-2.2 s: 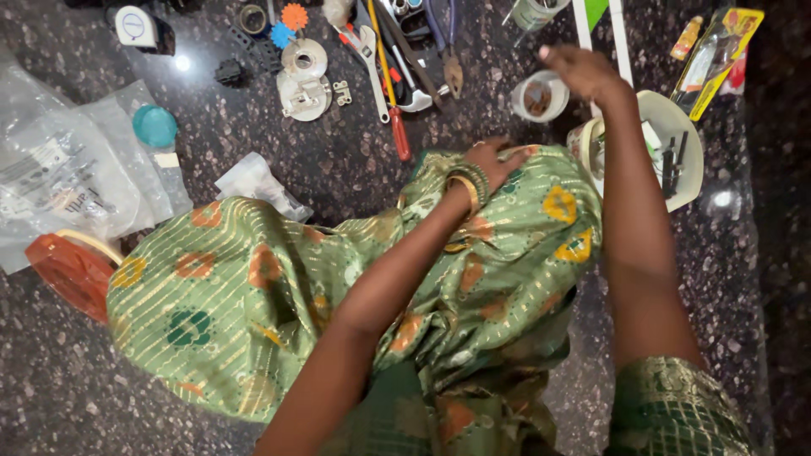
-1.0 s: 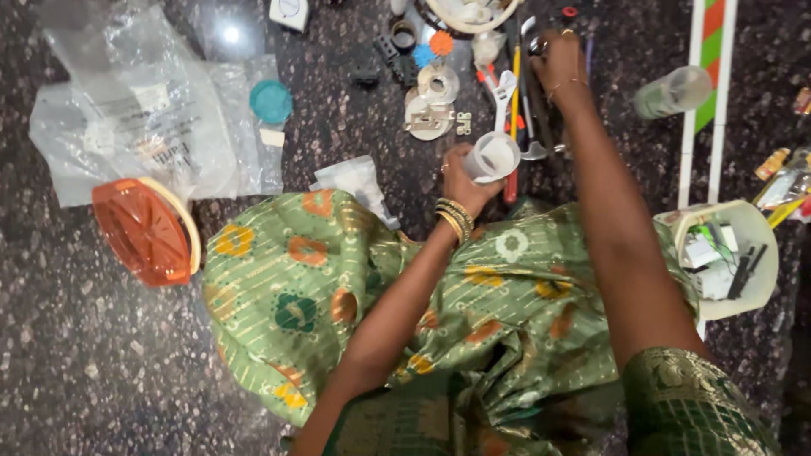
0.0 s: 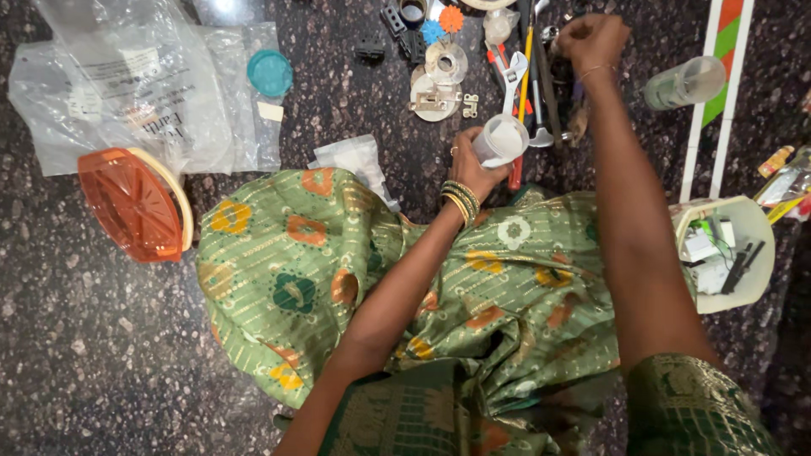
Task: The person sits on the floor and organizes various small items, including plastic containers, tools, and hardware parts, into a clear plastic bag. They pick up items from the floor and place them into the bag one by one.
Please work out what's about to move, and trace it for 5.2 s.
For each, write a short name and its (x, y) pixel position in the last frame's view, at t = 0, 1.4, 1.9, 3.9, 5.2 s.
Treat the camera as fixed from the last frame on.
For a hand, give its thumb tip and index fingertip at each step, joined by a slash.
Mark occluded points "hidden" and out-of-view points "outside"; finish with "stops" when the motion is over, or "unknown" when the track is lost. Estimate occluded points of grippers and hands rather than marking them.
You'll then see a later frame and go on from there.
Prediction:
small clear plastic cup: (502, 141) (496, 141) (495, 144) (499, 142) (406, 134)
metal latch plate: (435, 99) (435, 99) (435, 99) (435, 99) (461, 109)
small shiny metal fitting: (550, 35) (543, 33) (495, 145) (494, 141) (401, 135)
left hand: (510, 168)/(477, 130) (507, 167)/(474, 132) (505, 170)/(474, 135) (507, 166)/(475, 133) (423, 155)/(381, 131)
right hand: (562, 38)/(564, 34) (550, 34)/(550, 24) (547, 66)/(545, 57) unknown

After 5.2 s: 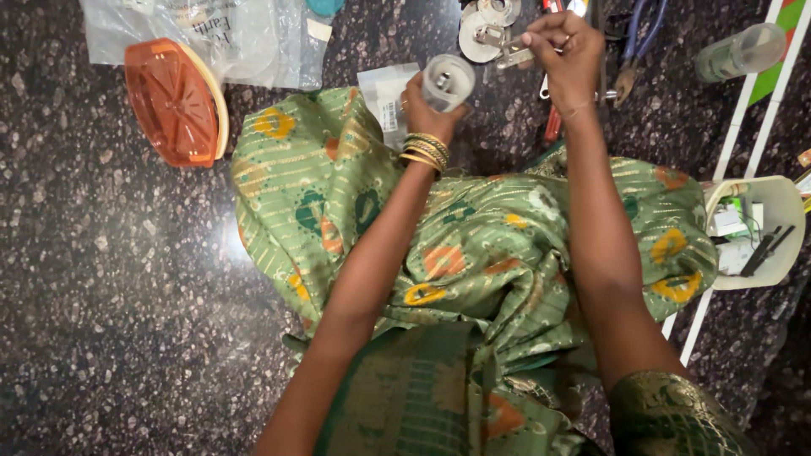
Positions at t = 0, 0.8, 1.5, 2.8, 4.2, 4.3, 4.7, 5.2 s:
small clear plastic cup: (447, 82) (466, 85) (465, 89) (465, 82) (489, 89) stops
blue plastic gear: hidden hidden hidden hidden (495, 22) (486, 60) (473, 85) (471, 87)
metal latch plate: (517, 53) (464, 88) (465, 92) (464, 85) hidden hidden hidden hidden
left hand: (463, 106)/(423, 74) (479, 110)/(439, 73) (478, 115)/(440, 79) (481, 107)/(440, 73) (500, 113)/(465, 75) stops
right hand: (523, 38)/(528, 31) (502, 52)/(511, 37) (511, 59)/(518, 54) (535, 53)/(545, 38) (535, 25)/(539, 16) (518, 58)/(524, 48) outside outside

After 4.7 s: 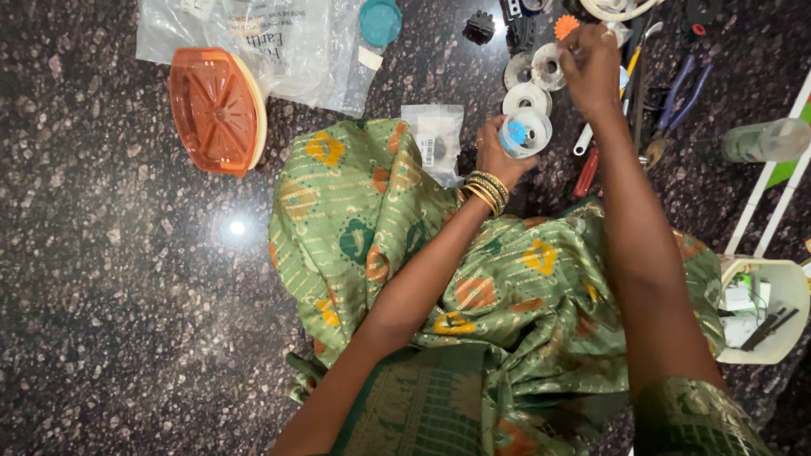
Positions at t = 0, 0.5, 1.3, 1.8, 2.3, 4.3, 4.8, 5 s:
small clear plastic cup: (525, 133) (524, 135) (521, 132) (519, 142) (522, 149) (494, 162) (507, 167) (506, 167)
orange plastic gear: (565, 27) (563, 29) (524, 134) (523, 140) (529, 150) (505, 168) (515, 166) (515, 165)
left hand: (533, 157)/(504, 119) (534, 159)/(502, 121) (534, 157)/(497, 120) (528, 166)/(500, 128) (528, 174)/(507, 134) (500, 181)/(500, 138) (513, 191)/(513, 144) (513, 190)/(512, 144)
right hand: (561, 57)/(563, 48) (572, 44)/(567, 36) (560, 89)/(544, 88) unknown

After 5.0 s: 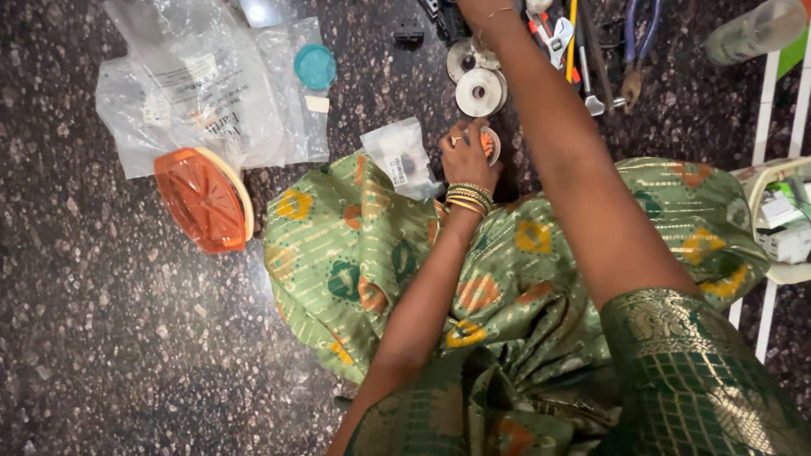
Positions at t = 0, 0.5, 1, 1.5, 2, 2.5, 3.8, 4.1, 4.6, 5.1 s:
orange plastic gear: (485, 144) (482, 145) (481, 142) (484, 144) (491, 147) (486, 151) (490, 147) (491, 149) (496, 157) (497, 155)
dark tape roll: hidden (668, 69) (787, 238) (752, 241) stops
gold battery: hidden hidden hidden hidden hidden hidden hidden (676, 130) (668, 116) (662, 106)

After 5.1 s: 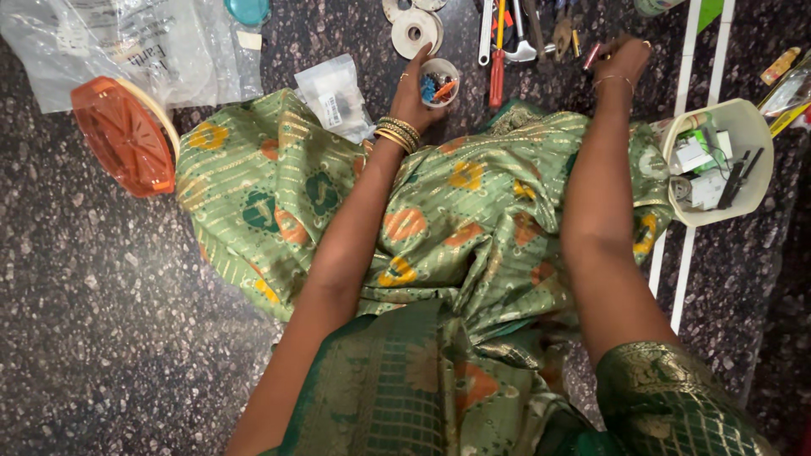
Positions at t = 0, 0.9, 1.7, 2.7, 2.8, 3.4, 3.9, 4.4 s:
round teal lid: (246, 8) (246, 8) (246, 8) (246, 8) (246, 8) (246, 8) (275, 20) (404, 7)
pink battery: (592, 56) (583, 51) (446, 96) (445, 94) (446, 93) (443, 100) hidden hidden
gold battery: (606, 54) (438, 86) (433, 87) (434, 87) (435, 86) hidden hidden hidden
gold battery: (575, 43) (575, 43) (575, 43) (564, 12) (515, 33) (433, 89) stops
left hand: (449, 105)/(428, 44) (447, 115)/(443, 59) (445, 114)/(436, 49) (448, 112)/(440, 56) (449, 111)/(439, 56) (374, 26)/outside (305, 40)/(294, 29) (401, 30)/(399, 21)
right hand: (602, 50)/(607, 45) (584, 52)/(600, 45) (496, 44)/(502, 41) (559, 23)/(563, 21) (520, 43)/(518, 36) (504, 43)/(499, 41) (499, 46)/(496, 38) (467, 55)/(482, 7)

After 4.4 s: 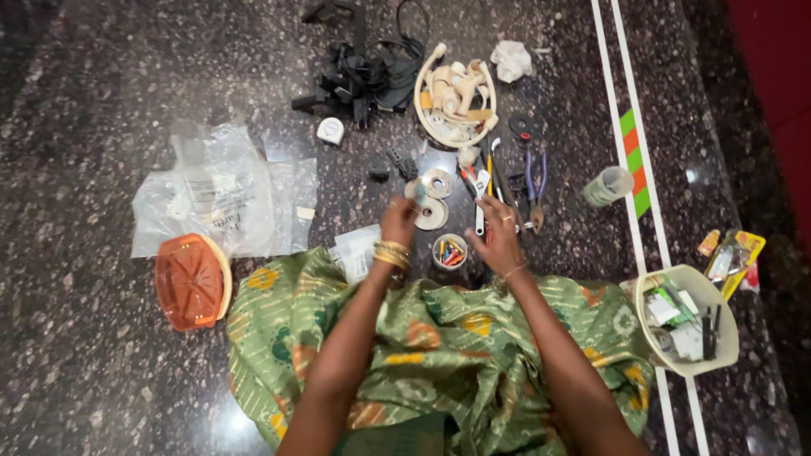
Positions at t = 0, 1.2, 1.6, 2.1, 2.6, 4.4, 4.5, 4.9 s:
small clear plastic cup: (449, 252) (449, 252) (449, 252) (449, 252) hidden (453, 228) (449, 230) (522, 225)
tall clear plastic container: (608, 186) (600, 180) (581, 197) (541, 206) (458, 234) (635, 204) (643, 205) (691, 200)
round teal lid: (418, 194) (611, 169) (589, 186) (554, 202) (463, 231) hidden hidden (702, 195)
cream plastic tub: (684, 319) (684, 319) (684, 319) (684, 319) (684, 319) (684, 319) (684, 319) (713, 299)
left hand: (416, 210)/(414, 204) (418, 220)/(423, 208) (421, 224)/(425, 212) (440, 217)/(442, 206) (442, 218)/(462, 220) (460, 244)/(454, 200) (461, 239)/(456, 202) (527, 238)/(526, 199)
right hand: (468, 232)/(478, 202) (587, 178)/(617, 150) (567, 201)/(599, 171) (540, 212)/(553, 186) (459, 242)/(461, 219) (643, 217)/(646, 205) (635, 214)/(656, 192) (680, 326)/(681, 320)

